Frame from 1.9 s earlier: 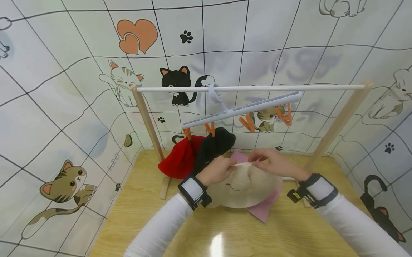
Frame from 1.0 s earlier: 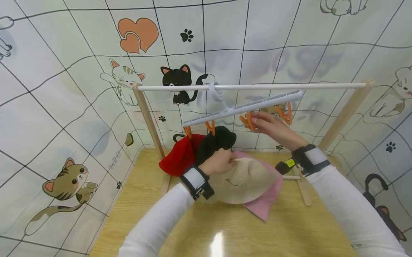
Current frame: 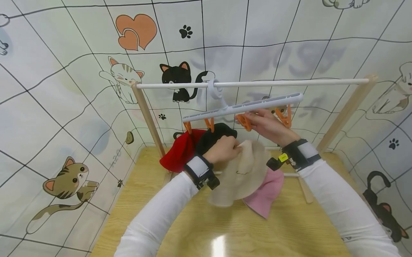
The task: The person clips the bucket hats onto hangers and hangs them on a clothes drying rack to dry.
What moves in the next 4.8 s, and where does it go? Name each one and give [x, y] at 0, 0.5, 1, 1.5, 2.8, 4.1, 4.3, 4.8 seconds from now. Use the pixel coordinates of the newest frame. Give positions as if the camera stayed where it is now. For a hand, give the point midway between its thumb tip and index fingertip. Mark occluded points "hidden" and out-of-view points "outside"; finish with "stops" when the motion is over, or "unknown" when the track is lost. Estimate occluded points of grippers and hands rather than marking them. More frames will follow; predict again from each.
cream bucket hat: [243, 172] [245, 169] [248, 168] [245, 164] [238, 160] [235, 151] stops
left hand: [243, 152] [246, 147] [247, 143] [244, 139] [241, 138] [247, 148] [247, 152] [252, 166]
right hand: [245, 112] [246, 112] [245, 113] [245, 113] [262, 126] [279, 167] [281, 173] [283, 179]

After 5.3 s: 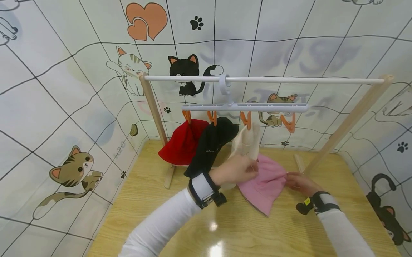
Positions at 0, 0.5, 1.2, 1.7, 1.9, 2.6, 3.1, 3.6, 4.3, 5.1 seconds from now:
pink bucket hat: [263, 183] [265, 183] [268, 181] [277, 177] [279, 176] [285, 174] [290, 175] [294, 177] [287, 185] [273, 191]
left hand: [260, 173] [260, 179] [260, 181] [261, 182] [261, 182] [260, 183] [261, 183] [262, 184] [267, 180] [265, 183]
right hand: [287, 178] [286, 173] [287, 167] [299, 161] [300, 159] [307, 152] [301, 154] [302, 160] [292, 171] [273, 177]

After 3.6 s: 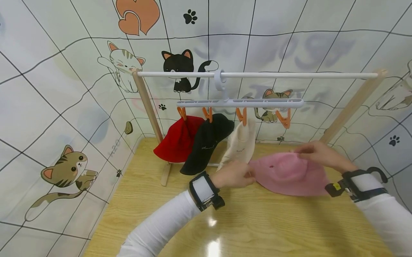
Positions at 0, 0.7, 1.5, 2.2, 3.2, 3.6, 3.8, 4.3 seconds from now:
pink bucket hat: [289, 173] [278, 183] [261, 190] [258, 192] [257, 189] [260, 185] [262, 184] [262, 179]
left hand: [258, 180] [263, 176] [261, 180] [259, 180] [263, 174] [267, 169] [269, 167] [271, 161]
right hand: [298, 155] [288, 166] [268, 173] [267, 173] [282, 142] [290, 118] [287, 110] [282, 108]

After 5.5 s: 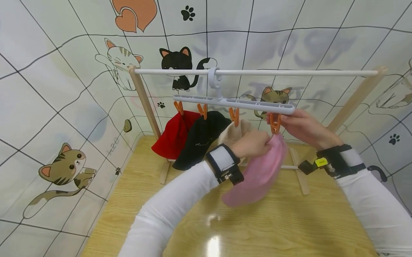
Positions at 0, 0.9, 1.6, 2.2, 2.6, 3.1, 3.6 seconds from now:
pink bucket hat: [260, 172] [260, 170] [256, 167] [266, 160] [273, 150] stops
left hand: [271, 148] [273, 144] [272, 142] [268, 149] [269, 153] [271, 159] [265, 166]
right hand: [277, 115] [276, 116] [282, 112] [288, 108] [291, 104] [296, 101] [299, 101]

